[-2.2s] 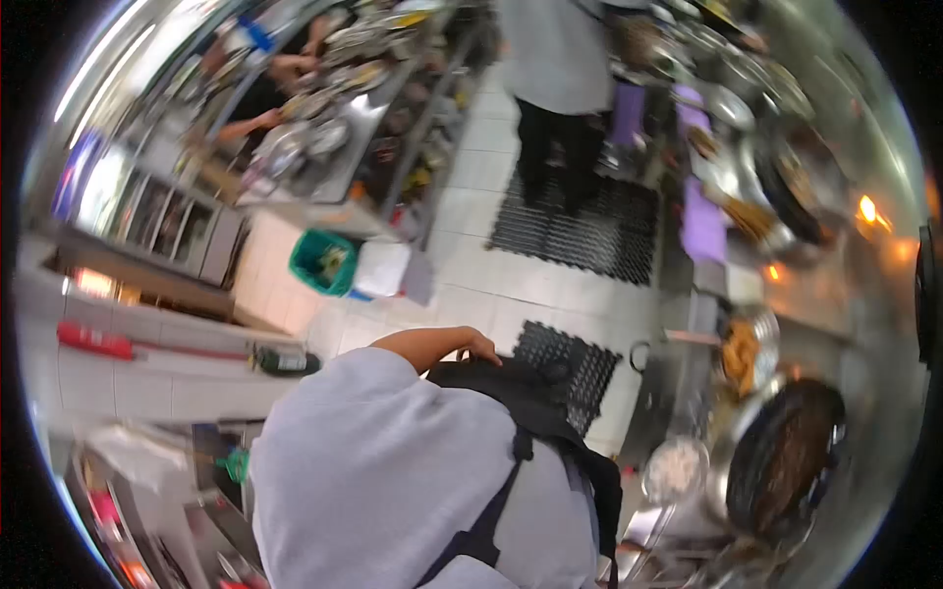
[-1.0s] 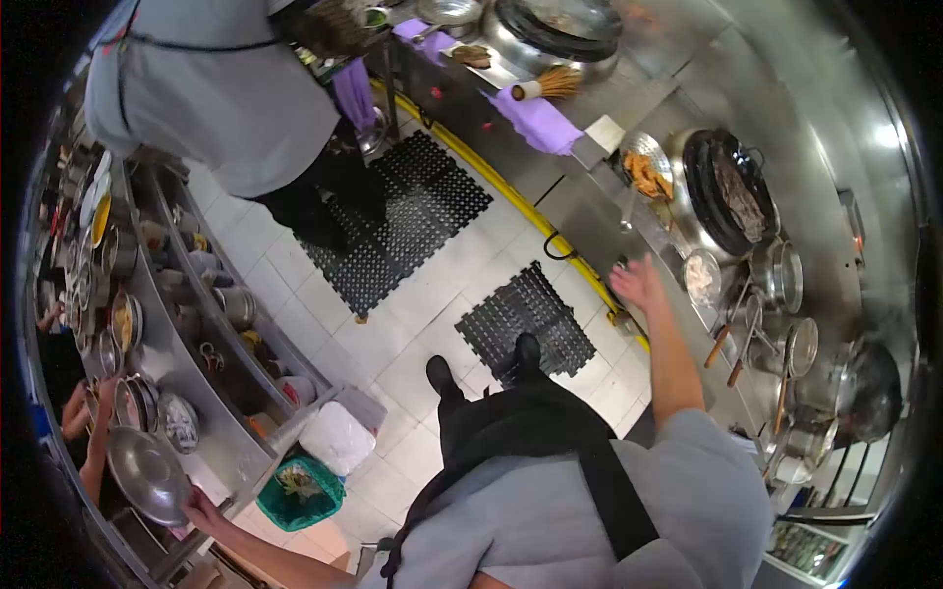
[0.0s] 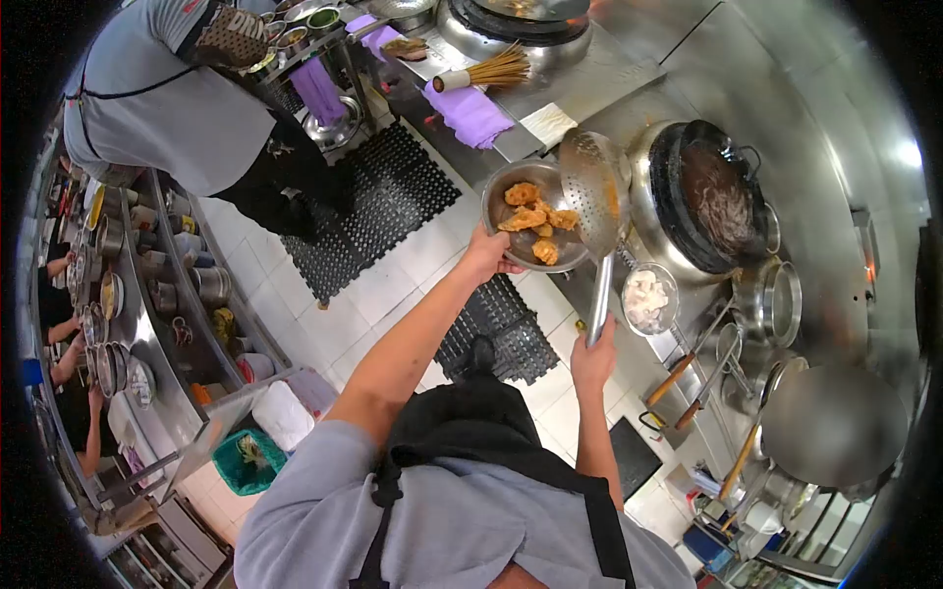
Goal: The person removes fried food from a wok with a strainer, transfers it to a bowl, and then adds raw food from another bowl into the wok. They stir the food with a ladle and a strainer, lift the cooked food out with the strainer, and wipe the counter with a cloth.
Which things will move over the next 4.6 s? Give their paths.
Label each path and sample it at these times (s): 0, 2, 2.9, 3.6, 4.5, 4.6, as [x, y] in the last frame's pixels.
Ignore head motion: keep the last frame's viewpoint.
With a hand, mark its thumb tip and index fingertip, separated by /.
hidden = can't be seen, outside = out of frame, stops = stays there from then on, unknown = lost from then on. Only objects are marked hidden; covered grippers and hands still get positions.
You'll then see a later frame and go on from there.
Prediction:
perforated steel skimmer: [594, 191] hidden [596, 157] stops
small steel bowl: [648, 299] [648, 299] [648, 299] [656, 279] [696, 192] [699, 190]
pale battered meat pieces: [644, 297] [644, 297] [644, 297] [652, 277] [692, 193] [695, 191]
metal tongs: hidden hidden [736, 363] [762, 386] [764, 236] [774, 235]
left hand: [510, 241]/[507, 224] [130, 426]/[127, 424] [568, 330]/[566, 328] [630, 284]/[632, 283] [674, 193]/[673, 193] [678, 189]/[676, 189]
right hand: [585, 335]/[612, 309] [540, 362]/[545, 365] [745, 373]/[749, 368] [764, 412]/[769, 406] [775, 269]/[779, 261] [779, 269]/[783, 260]

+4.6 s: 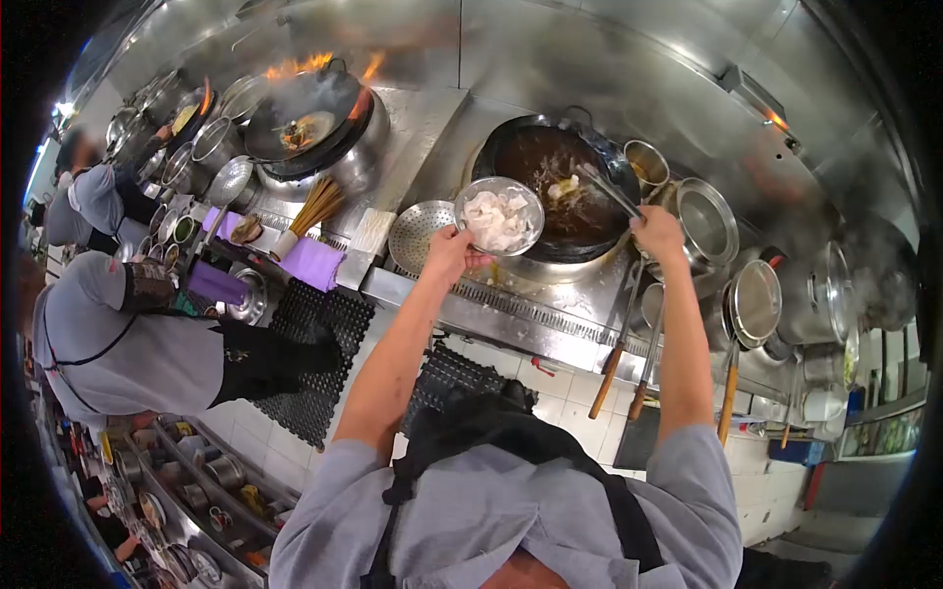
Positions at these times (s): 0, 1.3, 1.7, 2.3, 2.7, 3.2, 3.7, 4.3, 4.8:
small steel bowl: [498, 216] [491, 208] [505, 206] [506, 197] [508, 193] [506, 195] [513, 193] [508, 183] [524, 179]
pale battered meat pieces: [497, 219] [484, 211] [498, 207] [501, 199] [505, 195] [502, 198] [509, 196] [504, 186] [520, 182]
metal tongs: [611, 193] [591, 213] [561, 236] [622, 216] [584, 237] [613, 214] [585, 228] [610, 237] [604, 227]
left hand: [473, 235]/[477, 232] [468, 217]/[473, 217] [479, 215]/[482, 217] [481, 207]/[484, 208] [486, 202]/[490, 203] [486, 200]/[488, 201] [488, 197]/[487, 202] [489, 191]/[492, 194] [500, 184]/[501, 185]
right hand: [636, 224]/[641, 208] [630, 251]/[628, 233] [602, 255]/[601, 232] [649, 249]/[649, 234] [627, 268]/[624, 251] [644, 247]/[647, 236] [624, 264]/[625, 240] [639, 266]/[637, 249] [633, 267]/[632, 266]

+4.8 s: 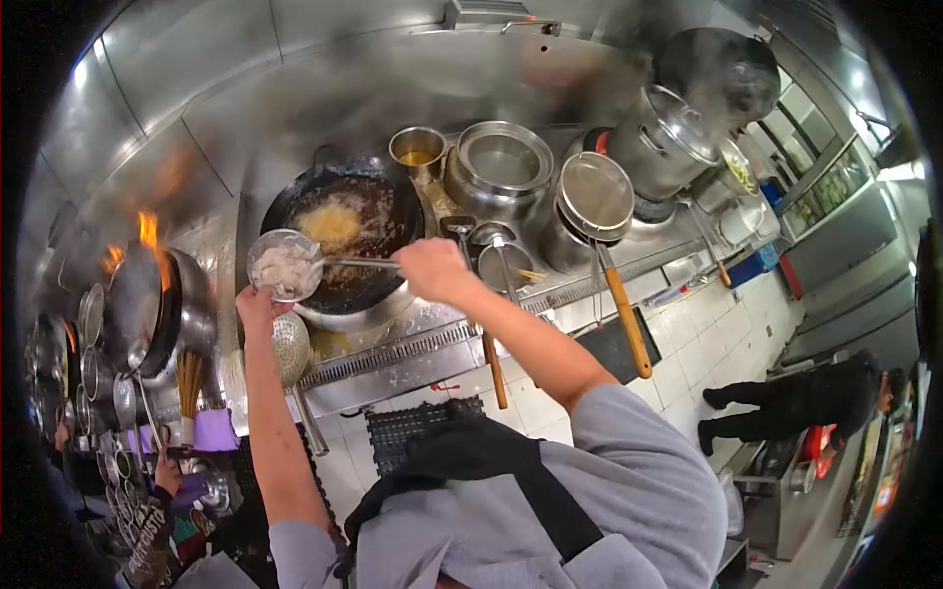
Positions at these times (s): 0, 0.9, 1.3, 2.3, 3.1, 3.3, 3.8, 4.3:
small steel bowl: [286, 265] [277, 266] [271, 268] [283, 267] [289, 274] [285, 271] [273, 274] [262, 281]
pale battered meat pieces: [284, 269] [274, 272] [268, 274] [285, 269] [298, 279] [295, 278] [279, 280] [270, 285]
metal tongs: [361, 262] [334, 270] [358, 265] [373, 266] [343, 220] [335, 217] [333, 230] [310, 256]
left hand: [272, 283]/[276, 281] [263, 286]/[268, 288] [259, 284]/[263, 287] [268, 284]/[273, 284] [270, 290]/[274, 293] [266, 289]/[271, 292] [254, 291]/[256, 297] [246, 299]/[251, 303]
right hand: [412, 275]/[413, 274] [368, 275]/[368, 261] [393, 269]/[393, 254] [415, 268]/[409, 260] [379, 227]/[377, 218] [367, 212]/[369, 204] [364, 233]/[362, 221] [351, 248]/[346, 240]

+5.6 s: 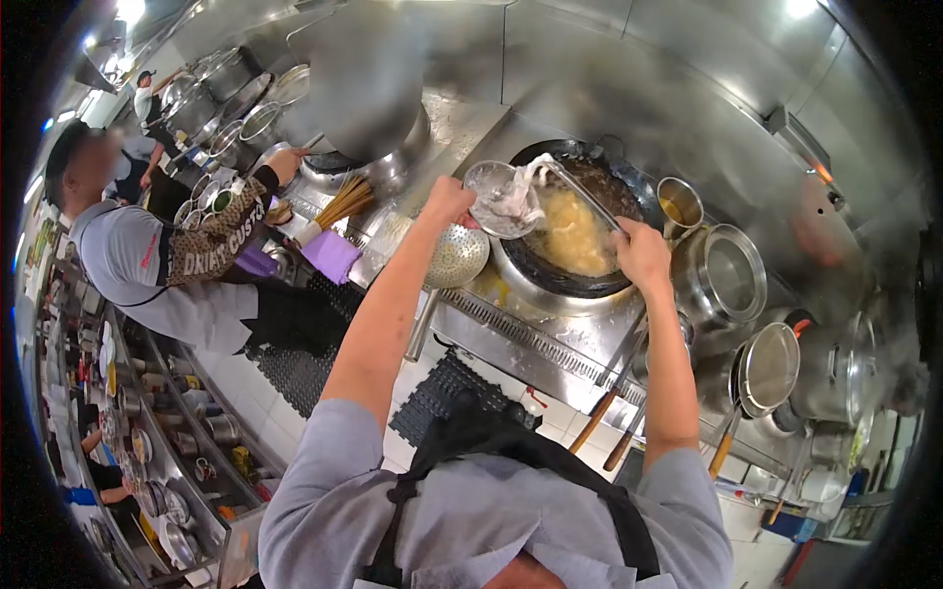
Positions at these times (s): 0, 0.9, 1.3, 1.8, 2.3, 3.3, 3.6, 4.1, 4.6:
small steel bowl: [501, 199] [498, 185] [504, 182] [522, 195] [512, 182] [523, 180] [530, 175] [516, 157] [473, 211]
pale battered meat pieces: [516, 199] [512, 197] [522, 192] [534, 204] [517, 194] [535, 191] [572, 216] stops
metal tongs: [586, 199] [532, 200] [531, 202] [599, 199] [565, 233] [554, 189] [543, 205] [569, 185] [581, 201]
left hand: [473, 195]/[472, 200] [475, 179]/[471, 185] [480, 178]/[478, 182] [498, 188]/[493, 194] [490, 177]/[487, 181] [504, 172]/[501, 171] [505, 170]/[505, 169] [492, 157]/[493, 155] [437, 223]/[442, 228]
right hand: [615, 236]/[614, 226] [599, 250]/[605, 237] [604, 261]/[610, 248] [634, 251]/[644, 239] [607, 281]/[615, 276] [596, 235]/[601, 233] [592, 242]/[598, 240] [606, 232]/[612, 228] [619, 217]/[621, 216]

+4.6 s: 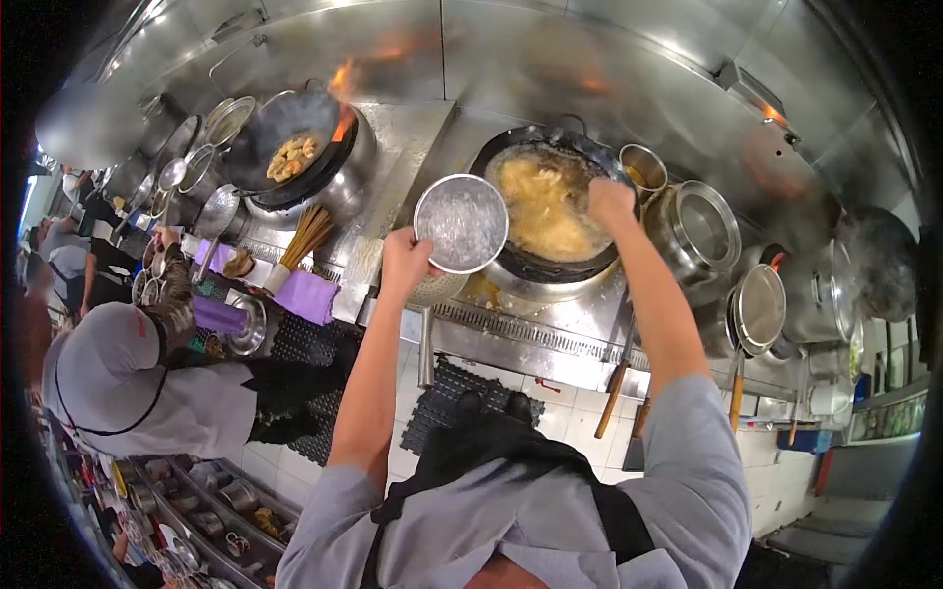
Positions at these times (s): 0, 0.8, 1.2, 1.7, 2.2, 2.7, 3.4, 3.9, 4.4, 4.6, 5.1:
small steel bowl: [461, 224] [435, 382] [432, 417] [378, 489] outside outside hidden hidden hidden hidden hidden
metal tongs: [581, 197] [627, 236] [675, 267] hidden hidden hidden hidden [676, 357] stops
left hand: [426, 244]/[432, 248] [407, 410]/[415, 401] [407, 450]/[413, 440] [367, 514]/[372, 505] outside outside [354, 564]/[360, 561] [364, 514]/[355, 504] [670, 428]/[671, 423] [722, 393]/[722, 393] [734, 418]/[734, 423]
right hand: [602, 199]/[603, 198] [656, 246]/[654, 240] [704, 284]/[709, 275] [649, 354]/[661, 344] [430, 494]/[442, 482] [357, 518]/[372, 511] [448, 511]/[454, 509] [748, 486]/[742, 485] [723, 454]/[730, 445] [686, 489]/[688, 480] [756, 472]/[746, 460]

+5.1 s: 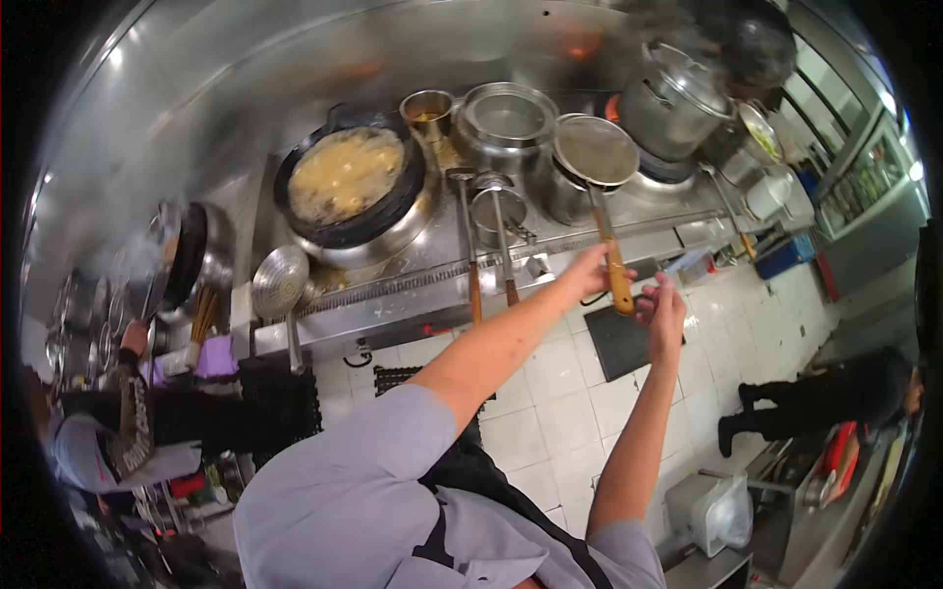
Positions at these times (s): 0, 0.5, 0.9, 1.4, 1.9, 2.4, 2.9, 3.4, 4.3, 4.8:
pale battered meat pieces: [348, 174] [348, 174] [348, 174] [348, 174] [348, 174] [348, 174] [323, 154] [297, 155] [294, 172] [286, 171]
metal tongs: [519, 231] [519, 231] [519, 231] [519, 231] [519, 231] [510, 224] [530, 223] [330, 151] [329, 142] [315, 156]
wooden-handled mesh strainer: [595, 150] [565, 132] [308, 116] [222, 205] [284, 149] [322, 165] [297, 160] [275, 159] [272, 176] [279, 161]
metal-handled mesh strainer: [601, 165] [601, 137] [587, 146] stops
left hand: [613, 245]/[621, 252] [552, 254]/[550, 234] [270, 307]/[262, 269] [229, 379]/[213, 350] [265, 257]/[259, 240] [292, 244]/[299, 245] [274, 270]/[280, 263] [258, 292]/[264, 281] [266, 297]/[270, 284] [269, 296]/[273, 279]
right hand: [669, 279]/[655, 277] [598, 219]/[606, 211] [594, 218]/[610, 210] [585, 228]/[606, 221] [592, 222]/[606, 210] [508, 229]/[521, 220] [545, 237]/[557, 232] [346, 160]/[354, 160] [351, 144]/[359, 135] [341, 150]/[347, 145]

